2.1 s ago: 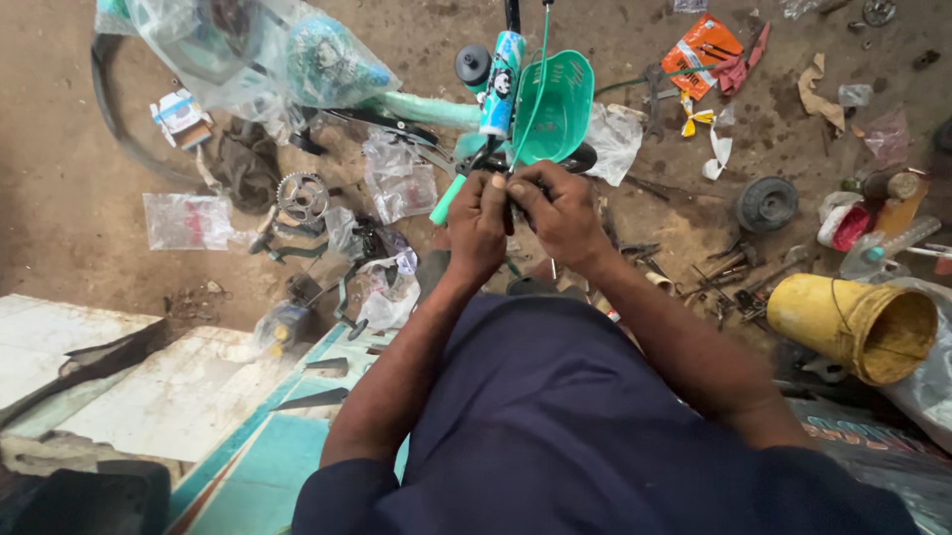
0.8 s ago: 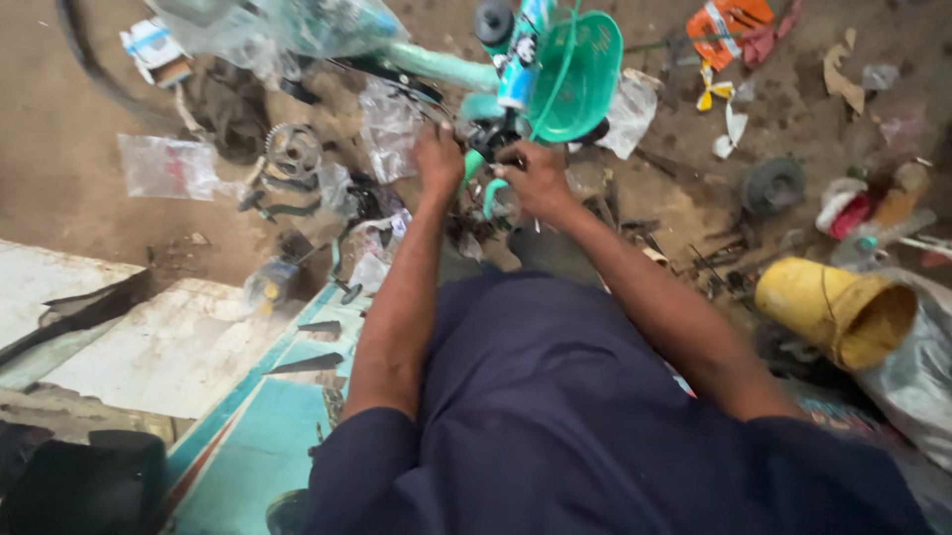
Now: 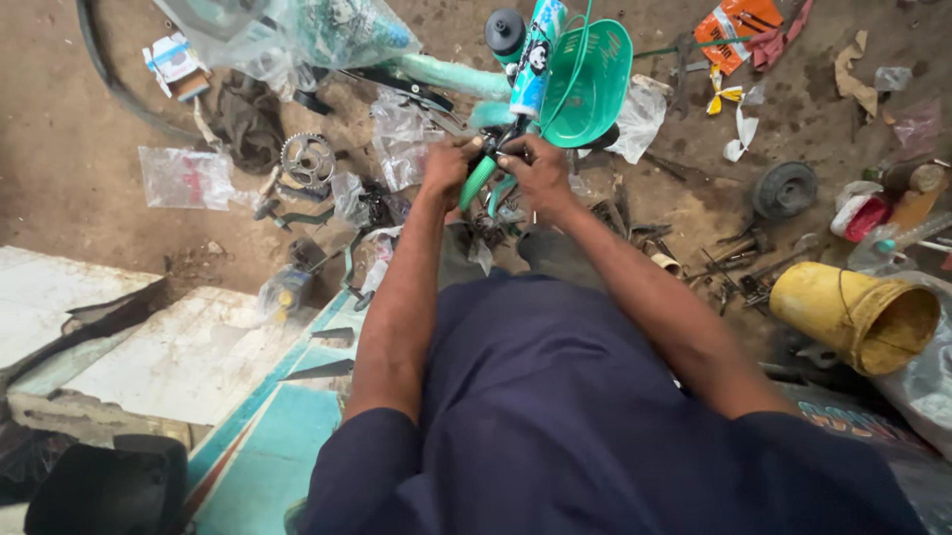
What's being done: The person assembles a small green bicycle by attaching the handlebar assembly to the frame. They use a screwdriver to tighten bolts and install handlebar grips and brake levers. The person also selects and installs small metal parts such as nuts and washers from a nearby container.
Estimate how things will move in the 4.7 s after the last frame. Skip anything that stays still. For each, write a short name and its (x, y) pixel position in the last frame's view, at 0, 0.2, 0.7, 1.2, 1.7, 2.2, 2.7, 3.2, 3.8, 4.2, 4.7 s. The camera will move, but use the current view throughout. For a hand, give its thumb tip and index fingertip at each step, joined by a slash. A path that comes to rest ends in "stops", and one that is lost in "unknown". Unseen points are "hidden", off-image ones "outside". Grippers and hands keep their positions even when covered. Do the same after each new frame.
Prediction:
red Y-shaped hex wrench: hidden hidden hidden hidden hidden (564, 212) (535, 237) (537, 186) (543, 189) (536, 151) (522, 152)
left hand: (479, 139)/(487, 145) (483, 143)/(486, 150) (493, 160)/(491, 147) (486, 146)/(492, 143) (491, 156)/(494, 141) (514, 152)/(495, 139) stops
right hand: (503, 161)/(506, 152) (502, 157)/(506, 148) (500, 153)/(504, 146) (504, 148)/(509, 142) (501, 145)/(511, 144) (549, 188)/(541, 178) (529, 216)/(517, 195) (537, 194)/(533, 167) (538, 199)/(531, 187) (542, 155)/(562, 111) (537, 160)/(532, 135)

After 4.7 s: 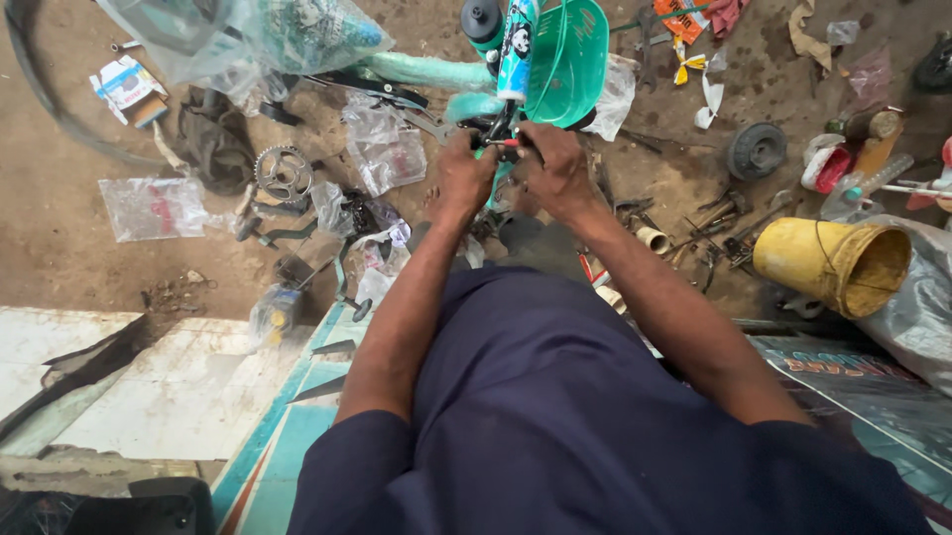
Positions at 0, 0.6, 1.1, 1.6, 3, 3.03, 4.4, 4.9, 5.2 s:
small green bicycle: (449, 74) (450, 74) (452, 78) (452, 75) (448, 75) (448, 75) (456, 67) (502, 110) (504, 128)
left hand: (497, 145)/(484, 136) (494, 145)/(484, 135) (497, 149)/(483, 139) (499, 147)/(483, 138) (498, 145)/(481, 137) (498, 145)/(480, 138) (491, 139)/(474, 138) (507, 142)/(488, 136) (518, 136)/(497, 127)
right hand: (529, 150)/(522, 125) (524, 173)/(516, 168) (529, 164)/(514, 159) (523, 168)/(515, 162) (531, 197)/(534, 191) (535, 186)/(536, 179) (567, 215)/(570, 212) (571, 229)/(573, 221) (576, 258)/(577, 252)

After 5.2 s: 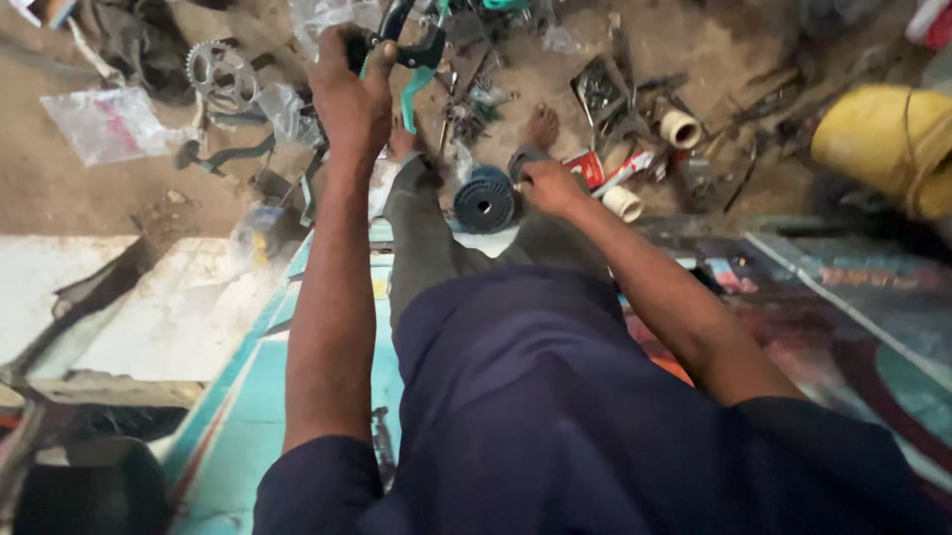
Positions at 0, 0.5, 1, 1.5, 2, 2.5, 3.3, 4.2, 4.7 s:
small green bicycle: (399, 18) (471, 52) (406, 6) (406, 6) (406, 6) (406, 6) (406, 6) outside outside
red Y-shaped hex wrench: hidden hidden hidden hidden (416, 153) (416, 153) (374, 206) (459, 20) outside
translucent white plastic bag: hidden hidden hidden hidden (413, 154) (413, 154) (398, 152) (310, 38) outside
left hand: (388, 45)/(356, 32) (462, 45)/(424, 31) (424, 173)/(428, 174) (410, 200)/(416, 196) (443, 157)/(444, 159) (440, 126)/(440, 133) (397, 206)/(384, 205) (374, 73)/(332, 49) outside
right hand: (521, 184)/(523, 176) (507, 192)/(512, 190) (441, 224)/(440, 211) (426, 220)/(425, 213) (440, 173)/(425, 167) (459, 132)/(442, 129) (446, 150)/(454, 152) (462, 38)/outside outside

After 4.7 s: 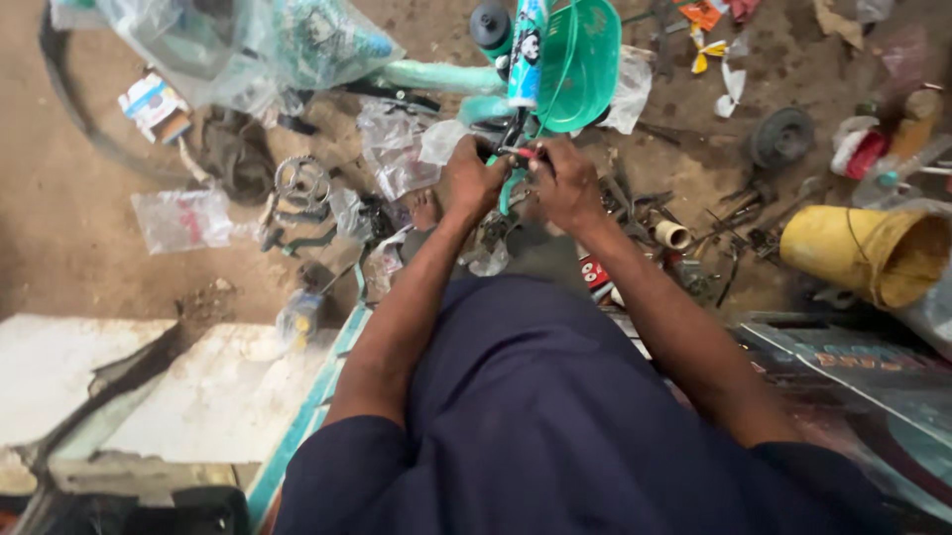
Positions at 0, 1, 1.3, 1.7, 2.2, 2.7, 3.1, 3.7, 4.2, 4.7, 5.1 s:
left hand: (509, 163)/(485, 159) (507, 158)/(490, 151) (504, 159)/(489, 152) (499, 158)/(485, 146) (499, 157)/(484, 144) stops
right hand: (536, 165)/(536, 147) (524, 181)/(522, 158) (533, 159)/(527, 165) (548, 185)/(537, 162) (548, 169)/(550, 163) (540, 171)/(546, 158) (542, 173)/(549, 167) (531, 175)/(540, 164) (532, 162)/(539, 153) (532, 173)/(540, 160) (535, 170)/(547, 163)

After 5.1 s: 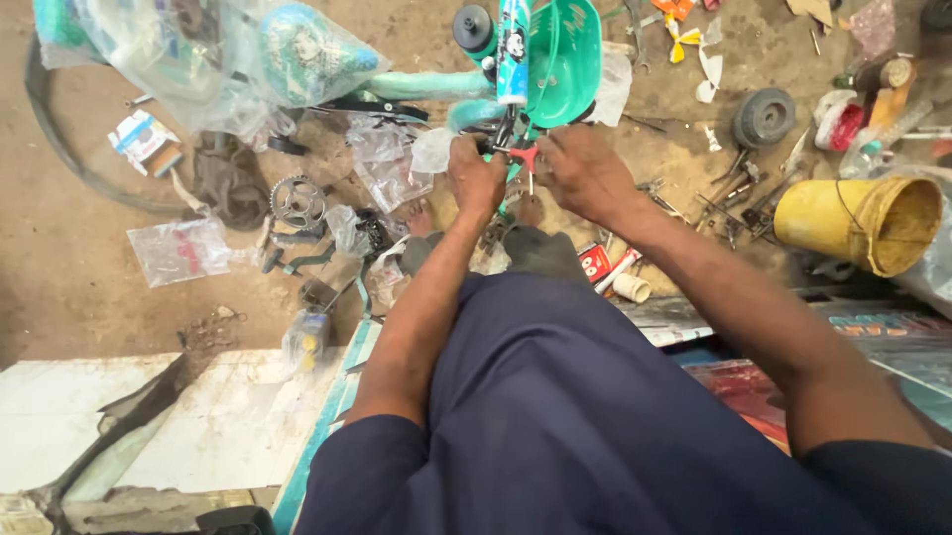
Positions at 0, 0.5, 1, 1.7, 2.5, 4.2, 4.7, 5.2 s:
red Y-shaped hex wrench: (527, 156) (523, 159) (523, 165) (526, 163) hidden (505, 223) (526, 204) (553, 179)
translucent white plastic bag: (433, 150) (433, 150) (433, 150) (433, 150) (433, 150) (433, 150) (505, 188) (504, 190)
right hand: (540, 169)/(552, 161) (532, 173)/(544, 162) (524, 171)/(544, 164) (533, 166)/(543, 170) (564, 198)/(564, 200) (506, 225)/(503, 219) (503, 231)/(501, 222) (500, 223)/(500, 224)

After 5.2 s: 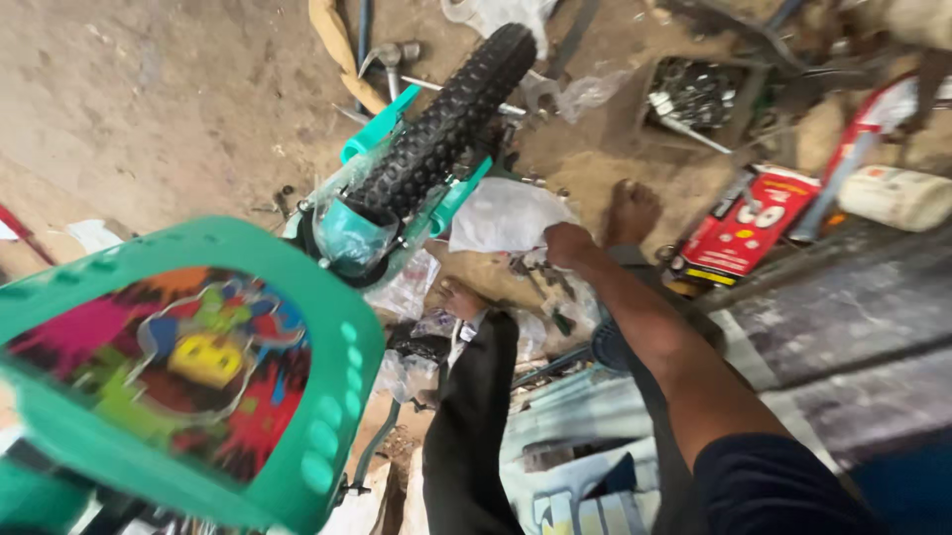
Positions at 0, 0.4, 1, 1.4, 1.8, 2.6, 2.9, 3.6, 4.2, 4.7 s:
small green bicycle: hidden (25, 426) hidden hidden hidden hidden hidden hidden outside outside
red Y-shaped hex wrench: (514, 313) (483, 370) hidden outside outside outside outside outside outside outside
translucent white plastic bag: (506, 217) (502, 353) hidden outside outside stops
right hand: (540, 248)/(543, 245) (497, 430)/(497, 423) outside outside outside outside outside outside outside outside

